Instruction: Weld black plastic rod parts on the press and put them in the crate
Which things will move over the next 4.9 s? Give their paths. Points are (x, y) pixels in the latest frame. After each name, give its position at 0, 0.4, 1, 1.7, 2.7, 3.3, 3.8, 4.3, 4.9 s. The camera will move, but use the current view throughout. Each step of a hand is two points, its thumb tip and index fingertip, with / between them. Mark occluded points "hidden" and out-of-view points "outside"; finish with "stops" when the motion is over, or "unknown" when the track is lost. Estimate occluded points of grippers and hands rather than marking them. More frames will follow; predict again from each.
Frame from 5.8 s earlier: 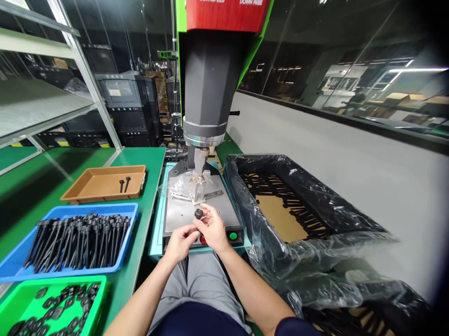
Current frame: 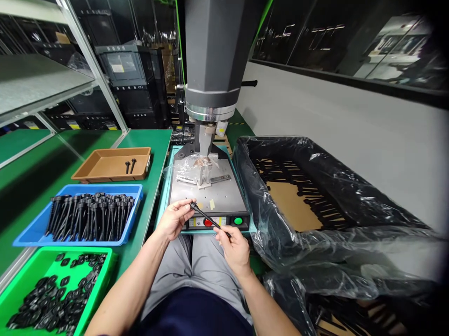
black plastic rod: (208, 218) (203, 224) (201, 231) (222, 202) (203, 168) stops
small black plastic cap: (193, 205) (191, 208) (195, 208) (223, 190) (205, 160) stops
left hand: (192, 206)/(191, 200) (190, 209)/(190, 203) (198, 212)/(198, 205) (204, 190)/(204, 184) (199, 166)/(195, 162) (199, 166)/(196, 161) (199, 174)/(196, 165) (202, 171)/(194, 159) (202, 173)/(190, 161)
right hand: (221, 232)/(220, 228) (212, 238)/(214, 237) (208, 233)/(206, 231) (223, 192)/(224, 187) (203, 162)/(204, 158) (203, 162)/(204, 158) (217, 154)/(217, 155) (218, 156)/(219, 157) (224, 157)/(220, 163)

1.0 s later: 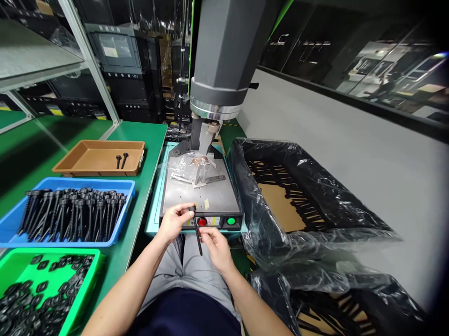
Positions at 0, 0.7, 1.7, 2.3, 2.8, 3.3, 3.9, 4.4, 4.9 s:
black plastic rod: (197, 231) (218, 203) (201, 168) stops
small black plastic cap: (192, 208) (221, 190) (203, 159) stops
left hand: (195, 213)/(195, 205) (202, 190)/(201, 183) (198, 166)/(194, 161) (198, 165)/(194, 159) (196, 173)/(193, 164) (199, 170)/(192, 158) (200, 172)/(188, 159) (170, 215)/(160, 204) (168, 218)/(163, 205)
right hand: (204, 234)/(202, 231) (220, 192)/(221, 187) (201, 161)/(202, 157) (200, 161)/(202, 157) (215, 153)/(215, 154) (216, 156)/(217, 156) (221, 157)/(217, 162) (235, 212)/(240, 204) (234, 220)/(242, 207)

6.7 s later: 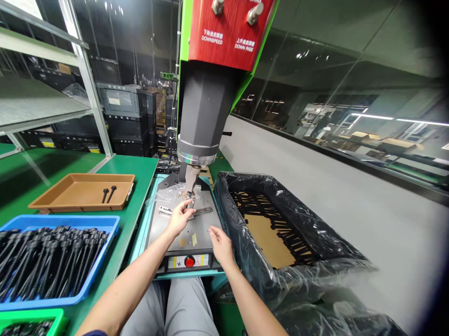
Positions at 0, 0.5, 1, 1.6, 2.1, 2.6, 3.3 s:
black plastic rod: (192, 200) (192, 201) (192, 202) (196, 235) (180, 242) (175, 247) hidden
small black plastic cap: (192, 194) (194, 197) (194, 196) (198, 227) (180, 236) (171, 226) hidden
left hand: (194, 210)/(193, 200) (195, 204)/(194, 196) (192, 205)/(192, 198) (199, 251)/(197, 246) (182, 251)/(182, 250) (176, 250)/(178, 244) (22, 269)/(23, 266)
right hand: (211, 231)/(209, 227) (190, 197)/(190, 191) (196, 197)/(195, 195) (194, 232)/(196, 224) (185, 254)/(182, 240) (175, 269)/(175, 270) (164, 285)/(164, 275)

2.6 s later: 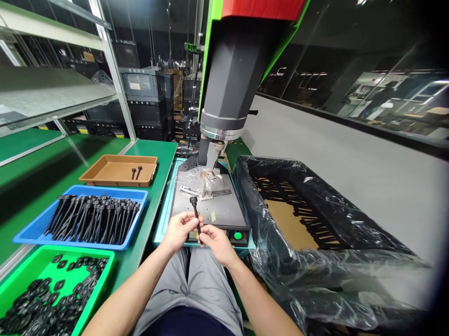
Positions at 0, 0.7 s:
left hand: (199, 219)/(200, 216) (83, 223)/(83, 221)
right hand: (198, 235)/(198, 236) (189, 246)/(187, 240)

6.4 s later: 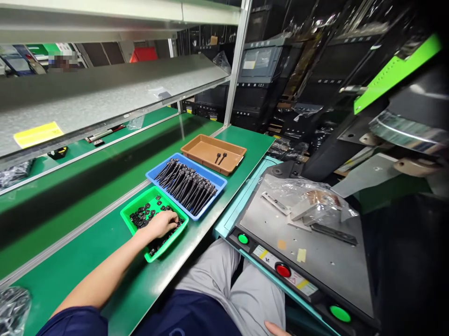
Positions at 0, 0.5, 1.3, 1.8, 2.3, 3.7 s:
black plastic rod: hidden hidden (252, 274) (262, 281) (271, 299) (325, 293)
small black plastic cap: hidden hidden (247, 262) (255, 261) (259, 264) (323, 263)
left hand: (176, 224)/(177, 224) (173, 218)/(174, 219) (250, 272)/(242, 261) (254, 263)/(255, 260) (260, 264)/(260, 263) (306, 246)/(304, 234)

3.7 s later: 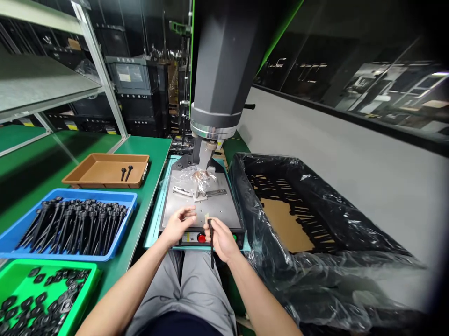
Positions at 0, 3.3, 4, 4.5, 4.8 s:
black plastic rod: (212, 242) (201, 182) stops
small black plastic cap: (210, 221) (202, 175) stops
clear plastic film: (193, 178) (194, 180) (199, 179) (207, 167) (202, 162)
left hand: (196, 218)/(196, 210) (217, 194)/(220, 183) (176, 189)/(180, 187) (181, 161)/(176, 155) (181, 159)/(173, 150)
right hand: (210, 221)/(207, 220) (225, 175)/(216, 177) (236, 173)/(239, 171) (240, 159)/(244, 156) (239, 165)/(243, 162)

